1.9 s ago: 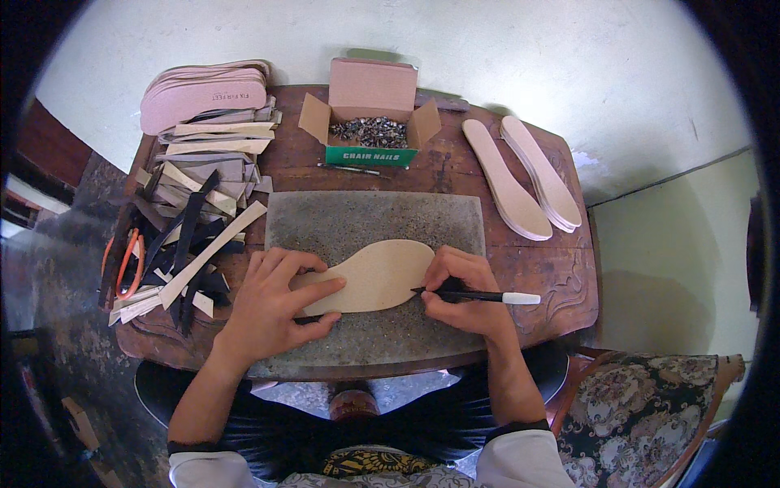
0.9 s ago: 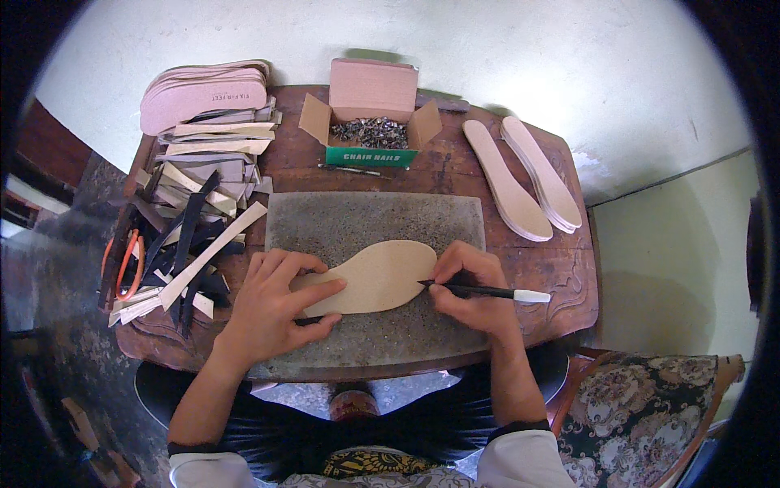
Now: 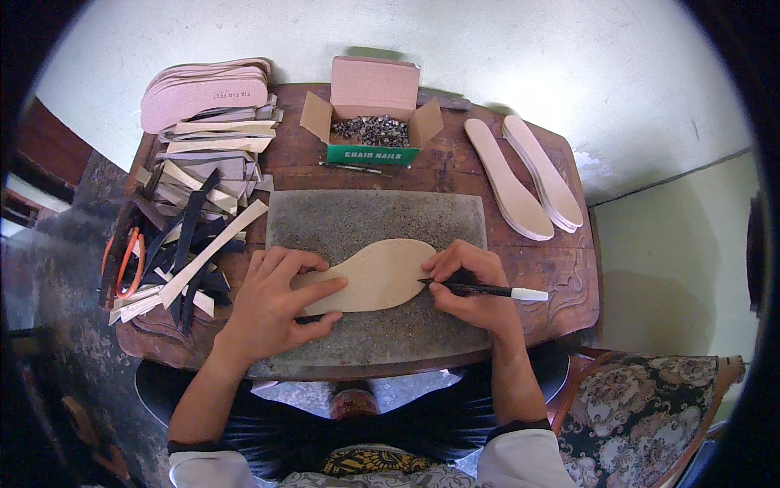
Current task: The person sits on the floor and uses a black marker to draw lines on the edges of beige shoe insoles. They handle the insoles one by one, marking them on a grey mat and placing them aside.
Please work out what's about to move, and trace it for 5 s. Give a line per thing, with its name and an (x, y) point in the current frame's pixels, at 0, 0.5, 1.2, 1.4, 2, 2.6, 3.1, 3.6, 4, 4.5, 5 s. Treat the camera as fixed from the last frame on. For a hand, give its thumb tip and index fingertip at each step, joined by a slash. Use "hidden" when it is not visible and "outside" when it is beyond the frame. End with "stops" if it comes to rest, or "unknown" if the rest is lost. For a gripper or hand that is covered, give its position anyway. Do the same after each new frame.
black marker with white cap: (484, 289) (486, 289) (484, 289) (484, 290) (484, 288) (481, 295) (478, 314) (489, 322) (592, 305) (555, 231) (532, 282)
beige shoe insole: (361, 279) (361, 280) (361, 281) (361, 281) (360, 280) (356, 280) (352, 290) (384, 280) (475, 210) (506, 171) (513, 174)
left hand: (328, 319)/(339, 285) (328, 318)/(339, 285) (329, 319)/(339, 285) (328, 319)/(339, 286) (327, 318)/(338, 284) (314, 323)/(330, 276) (287, 315)/(301, 264) (316, 293)/(346, 240) (417, 192)/(438, 126) (449, 253)/(464, 216) (290, 250)/(290, 219)
right hand: (431, 287)/(442, 278) (433, 289)/(443, 281) (433, 289)/(444, 282) (432, 290)/(443, 282) (432, 289)/(441, 280) (428, 284)/(432, 233) (431, 312)/(423, 253) (437, 326)/(434, 256) (507, 292)/(543, 224) (516, 224)/(543, 190) (490, 233)/(488, 210)

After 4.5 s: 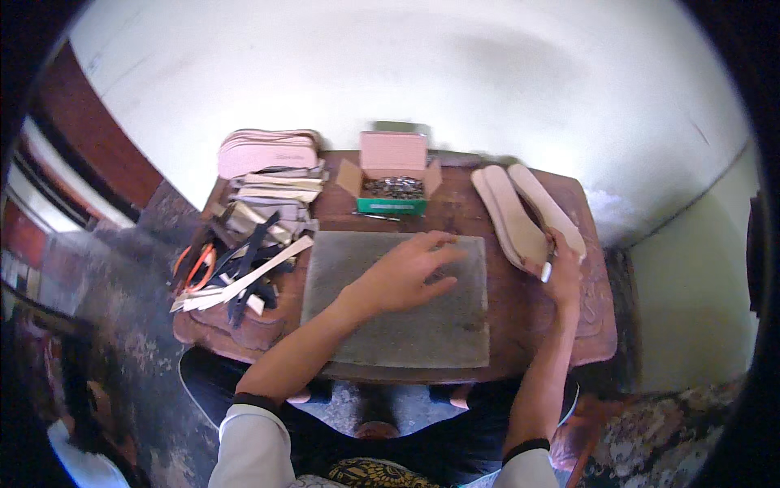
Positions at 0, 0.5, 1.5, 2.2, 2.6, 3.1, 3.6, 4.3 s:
black marker with white cap: (548, 261) (494, 289) (351, 259) (351, 259) (351, 259) (401, 272) (448, 261) (408, 332)
beige shoe insole: (267, 157) (267, 157) (277, 162) (272, 153) (349, 277) (392, 322) (410, 317) (436, 307)
left hand: (450, 283)/(462, 253) (324, 272)/(326, 251) (245, 178)/(227, 163) (234, 160)/(228, 157) (289, 254)/(295, 245) (338, 319)/(342, 301) (364, 351)/(366, 313) (365, 372)/(367, 331)
right hand: (525, 263)/(549, 229) (483, 265)/(483, 247) (327, 191)/(338, 178) (316, 143)/(320, 139) (410, 275)/(412, 270) (432, 286)/(435, 273) (436, 275)/(450, 261) (386, 331)/(390, 318)

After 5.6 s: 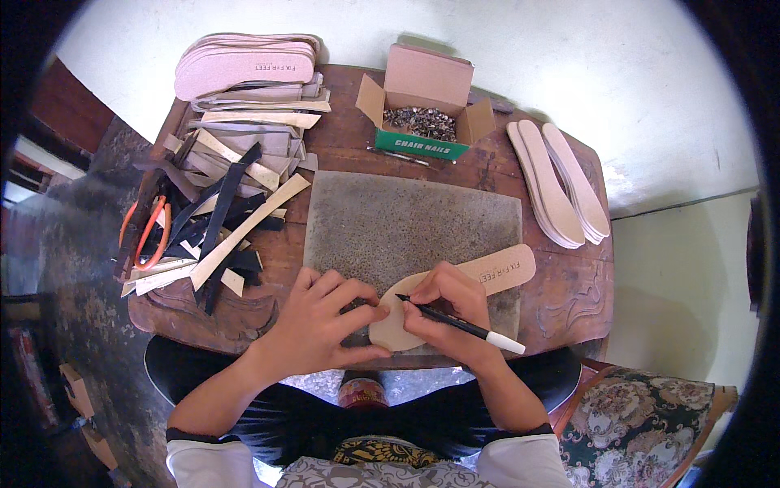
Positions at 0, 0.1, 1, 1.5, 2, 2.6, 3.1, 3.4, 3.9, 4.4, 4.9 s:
black marker with white cap: (461, 323) (461, 323) (459, 322) (458, 321) (468, 315) (466, 316) (464, 317) (463, 317) (485, 312) (478, 316) (478, 315)
beige shoe insole: (469, 277) (470, 278) (468, 277) (469, 277) (472, 274) (471, 274) (471, 274) (470, 274) (440, 290) stops

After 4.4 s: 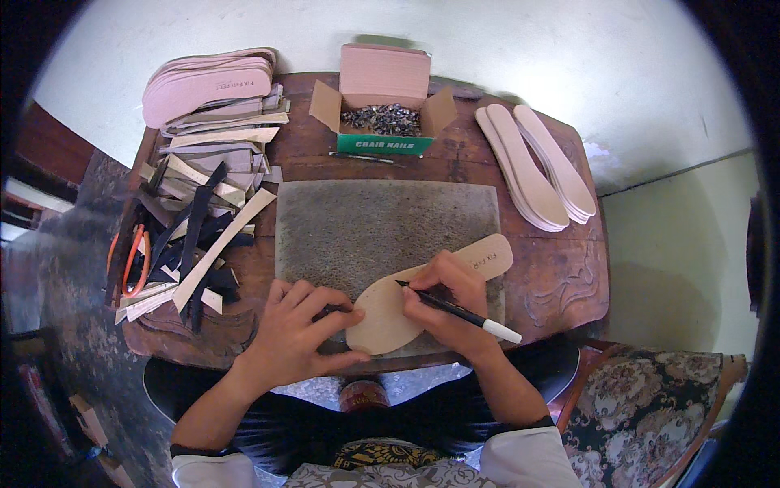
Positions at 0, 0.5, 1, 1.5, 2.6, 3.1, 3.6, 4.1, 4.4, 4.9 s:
black marker with white cap: (459, 311) (460, 310) (459, 310) (460, 310) (468, 304) (466, 305) (466, 303) (481, 292) (527, 282) (576, 286)
beige shoe insole: (417, 288) (417, 288) (418, 289) (417, 288) (415, 289) (415, 289) (414, 289) (417, 293) (427, 281) (412, 268)
left hand: (361, 359)/(357, 320) (361, 359)/(355, 320) (361, 359)/(355, 319) (361, 359)/(355, 319) (360, 358)/(354, 320) (360, 359)/(355, 319) (359, 358)/(355, 319) (359, 354)/(355, 317) (399, 307)/(395, 267) (409, 274)/(394, 255)
right hand: (404, 294)/(418, 286) (403, 294)/(420, 284) (404, 293)/(420, 283) (407, 294)/(422, 287) (416, 290)/(430, 284) (416, 289)/(429, 283) (415, 288)/(430, 283) (422, 281)/(437, 277) (469, 260)/(486, 260) (536, 247)/(541, 242)

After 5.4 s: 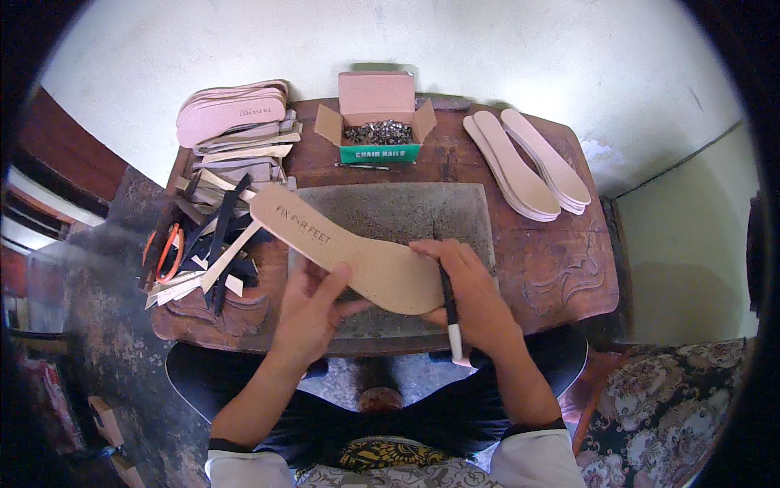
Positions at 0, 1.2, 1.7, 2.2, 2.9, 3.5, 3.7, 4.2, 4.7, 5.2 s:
black marker with white cap: (450, 305) (504, 267) (448, 277) (443, 273) (443, 273) (441, 273) (441, 273) (448, 270) stops
beige shoe insole: (351, 254) (388, 269) (382, 272) stops
left hand: (340, 261)/(323, 232) (351, 313)/(366, 275) (354, 318)/(369, 285) stops
right hand: (425, 314)/(417, 247) (467, 249)/(467, 230) (400, 270)/(412, 258) (397, 263)/(411, 256) (398, 263)/(410, 255) (397, 263)/(410, 255) (397, 264)/(409, 256) (402, 261)/(414, 254) stops

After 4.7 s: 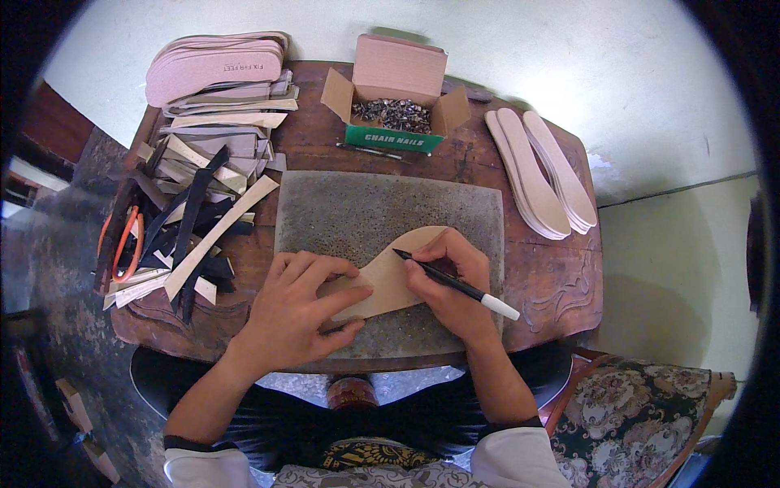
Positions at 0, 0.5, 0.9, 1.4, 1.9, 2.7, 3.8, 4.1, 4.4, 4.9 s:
black marker with white cap: (457, 284) (458, 283) (457, 283) (457, 284) (457, 284) (530, 271) (480, 263) stops
right hand: (408, 268)/(422, 261) (408, 267)/(422, 260) (408, 267)/(422, 260) (408, 268)/(422, 260) (407, 269)/(422, 259) (482, 236)/(496, 227) (426, 246)/(439, 242) stops

